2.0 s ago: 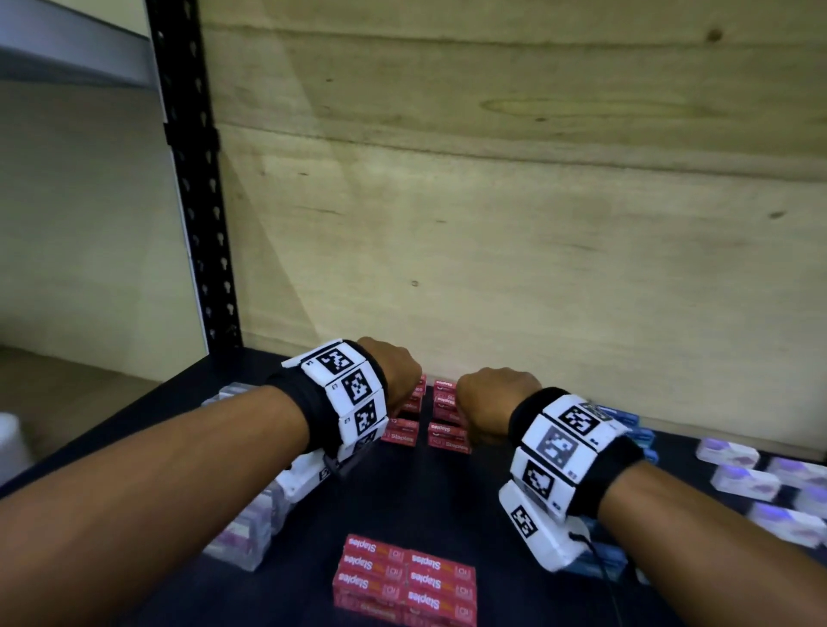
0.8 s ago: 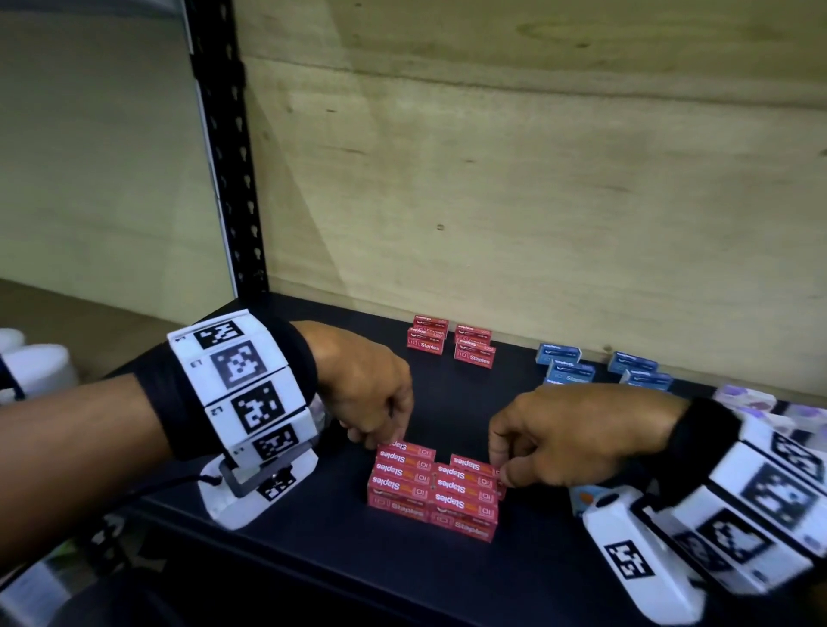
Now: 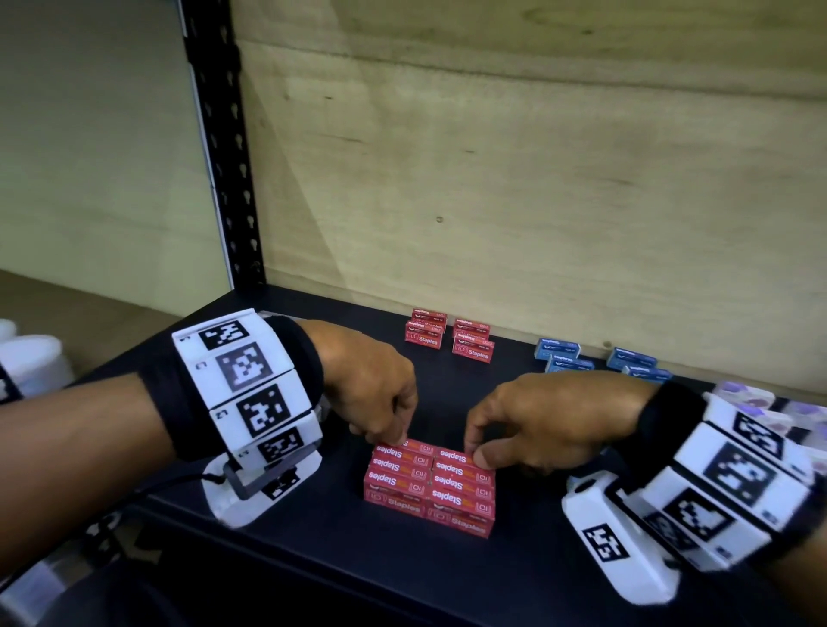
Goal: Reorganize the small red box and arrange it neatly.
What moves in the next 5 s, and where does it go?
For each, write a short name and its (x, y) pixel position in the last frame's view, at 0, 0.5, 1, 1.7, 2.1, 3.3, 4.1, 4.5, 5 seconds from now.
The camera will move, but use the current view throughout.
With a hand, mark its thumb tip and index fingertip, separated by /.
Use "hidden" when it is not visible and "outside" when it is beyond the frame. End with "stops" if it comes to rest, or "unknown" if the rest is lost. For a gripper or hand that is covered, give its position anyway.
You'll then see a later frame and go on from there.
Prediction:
small red staples box: (424, 334) (424, 334) (424, 334) (427, 332) (413, 365) (399, 436) (408, 436) stops
small red staples box: (473, 346) (473, 346) (473, 346) (469, 344) (472, 367) (468, 448) (465, 447) stops
left hand: (404, 434)/(401, 442) (420, 327)/(416, 322) (399, 323)/(408, 315) (406, 315)/(413, 308) (395, 350)/(402, 350) (399, 424)/(405, 429) (418, 426)/(424, 426) (435, 320)/(429, 317) (416, 312)/(413, 302)
right hand: (470, 456)/(469, 458) (508, 361)/(511, 354) (489, 351)/(499, 337) (495, 347)/(497, 337) (491, 375)/(493, 369) (472, 443)/(470, 451) (464, 435)/(465, 440) (495, 338)/(504, 337) (488, 331)/(490, 324)

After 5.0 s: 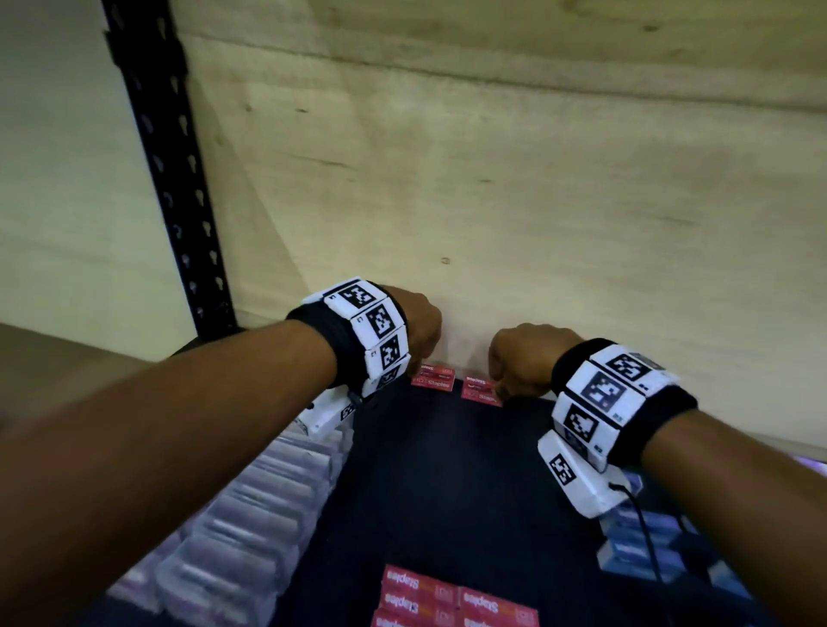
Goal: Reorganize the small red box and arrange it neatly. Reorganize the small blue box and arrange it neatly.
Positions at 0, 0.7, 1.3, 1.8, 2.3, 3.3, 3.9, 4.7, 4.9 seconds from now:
small red staples box: (433, 378) (429, 419) (406, 549) (404, 561) (423, 576) (408, 581) stops
small red staples box: (481, 390) (495, 428) (510, 569) (512, 590) (496, 586) (467, 562) stops
left hand: (417, 370)/(413, 354) (413, 396)/(415, 398) (388, 539)/(389, 532) (379, 524)/(390, 550) (441, 581)/(422, 546) outside/(457, 503) outside outside outside
right hand: (504, 391)/(506, 379) (512, 438)/(515, 427) (536, 584)/(536, 577) (544, 572)/(536, 607) (496, 615)/(516, 571) outside/(550, 549) outside/(804, 608) outside outside

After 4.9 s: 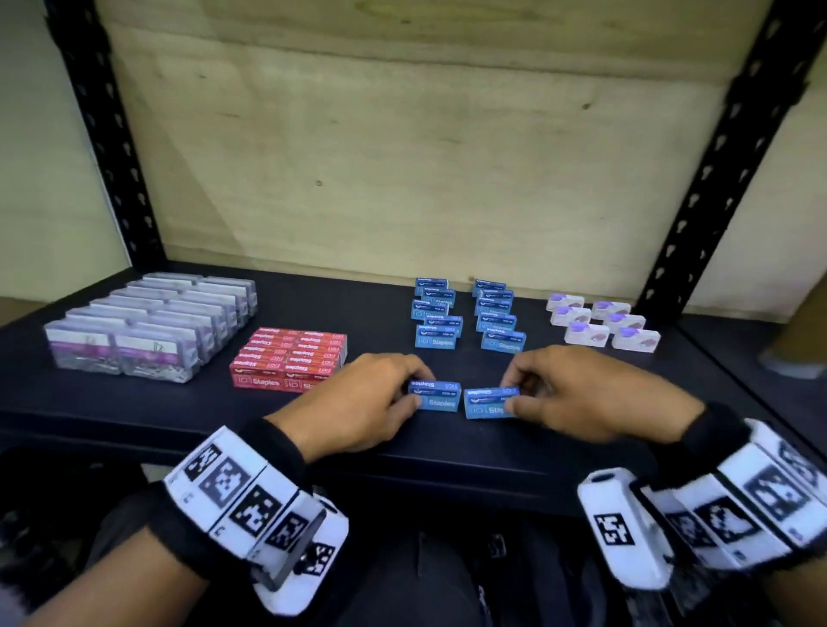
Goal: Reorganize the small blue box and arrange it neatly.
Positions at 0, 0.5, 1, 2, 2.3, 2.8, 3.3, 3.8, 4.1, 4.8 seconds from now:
small blue staples box: (435, 337) (435, 337) (435, 337) (435, 337) (435, 337) (436, 334) (427, 365) (421, 383) (417, 386) (449, 385)
small blue staples box: (503, 340) (503, 340) (503, 340) (503, 340) (503, 340) (501, 338) (505, 366) (515, 391) (518, 392) (494, 387)
left hand: (426, 393)/(438, 381) (427, 403)/(437, 386) (432, 404)/(441, 381) (439, 333)/(431, 316) (416, 329)/(404, 312) (427, 330)/(418, 322) (420, 353)/(411, 353) (413, 380)/(402, 376) (403, 396)/(425, 370) (461, 410)/(457, 383)
right hand: (501, 405)/(505, 399) (509, 413)/(506, 402) (506, 411)/(500, 396) (538, 334)/(539, 329) (523, 338)/(523, 323) (514, 345)/(516, 333) (517, 369)/(521, 361) (525, 397)/(528, 390) (521, 411)/(508, 379) (486, 413)/(486, 389)

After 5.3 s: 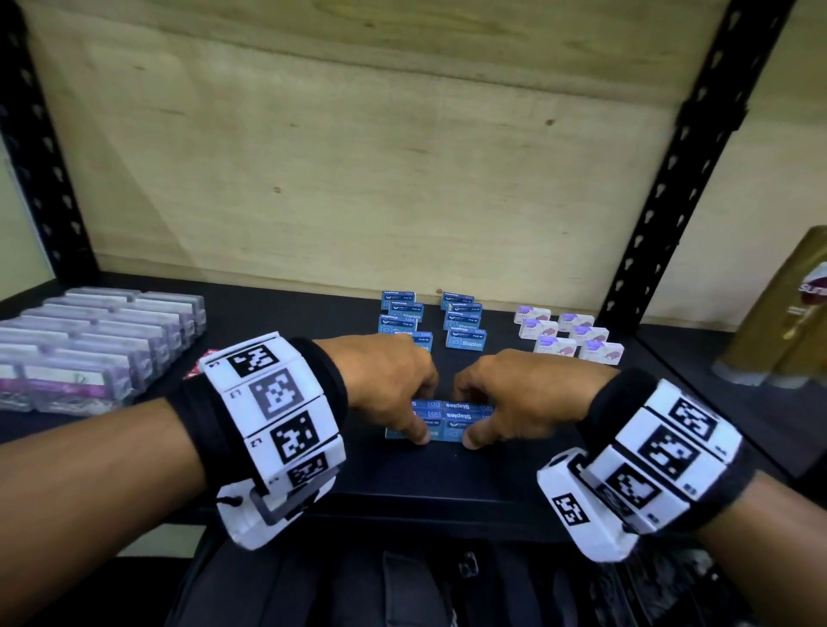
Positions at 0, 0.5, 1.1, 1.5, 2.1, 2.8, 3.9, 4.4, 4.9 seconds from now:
small blue staples box: (416, 339) (416, 339) (413, 340) (404, 364) (400, 399) (414, 397) stops
small blue staples box: (465, 339) (465, 339) (465, 336) (471, 363) (485, 402) (469, 399) stops
left hand: (438, 438)/(426, 405) (424, 349)/(408, 329) (409, 342)/(403, 328) (398, 359)/(394, 355) (389, 395)/(389, 393) (419, 388)/(405, 396) (421, 388)/(406, 397) (400, 320)/(387, 315) (389, 324)/(391, 298)
right hand: (458, 443)/(455, 415) (483, 353)/(493, 350) (476, 341)/(478, 335) (484, 370)/(486, 371) (503, 400)/(495, 409) (466, 390)/(482, 404) (460, 395)/(474, 408) (485, 331)/(497, 332) (469, 321)/(476, 305)

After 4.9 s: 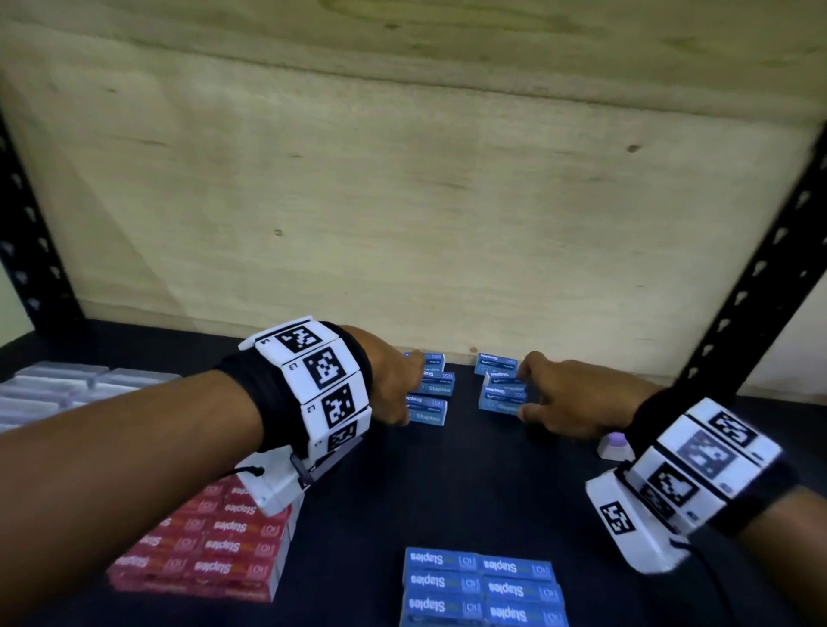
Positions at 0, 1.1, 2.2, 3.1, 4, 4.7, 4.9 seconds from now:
small blue staples box: (425, 411) (429, 423) (416, 538) (454, 537) (459, 541) (441, 539) (441, 539)
small blue staples box: (501, 401) (501, 415) (532, 548) (506, 542) stops
left hand: (411, 416)/(414, 370) (410, 409)/(410, 390) (390, 554)/(409, 522) outside/(452, 535) outside/(457, 551) (438, 412)/(431, 377) (436, 385)/(434, 358)
right hand: (514, 410)/(522, 380) (517, 417)/(527, 414) (558, 575)/(546, 551) outside/(494, 553) outside/(489, 567) (523, 407)/(524, 387) (522, 388)/(516, 365)

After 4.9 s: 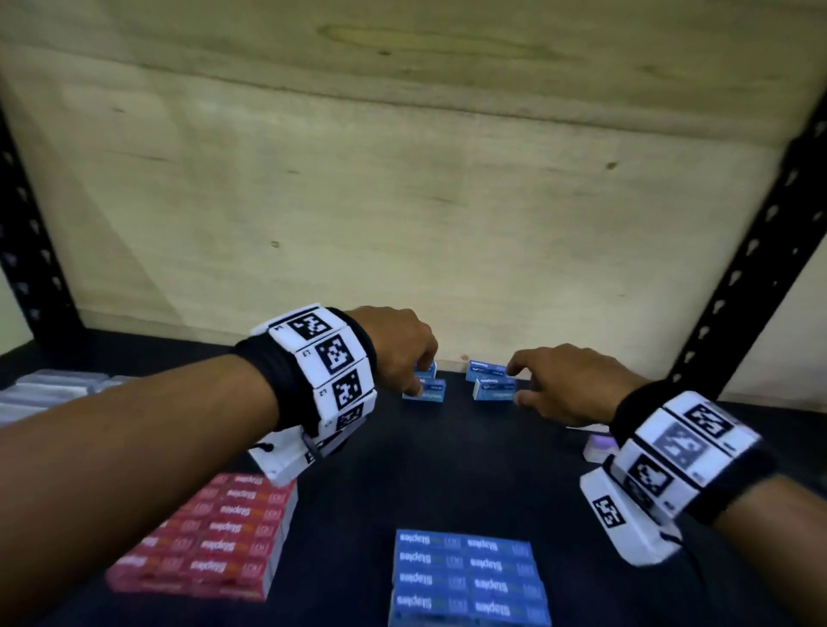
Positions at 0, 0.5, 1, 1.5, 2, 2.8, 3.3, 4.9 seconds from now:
small blue staples box: (425, 390) (428, 388) (417, 413) (406, 473) (396, 517) (434, 523) stops
small blue staples box: (495, 389) (490, 391) (504, 418) (520, 478) (525, 515) (493, 527) stops
left hand: (427, 390)/(426, 365) (422, 380)/(422, 362) (408, 393)/(410, 388) (403, 453)/(399, 446) (397, 514)/(398, 498) (430, 517)/(437, 518) (437, 505)/(443, 509) (398, 364)/(391, 370)
right hand: (511, 394)/(505, 371) (505, 388)/(488, 375) (503, 406)/(476, 398) (514, 471)/(492, 457) (518, 507)/(485, 494) (493, 521)/(475, 522) (481, 518)/(466, 510) (500, 385)/(499, 372)

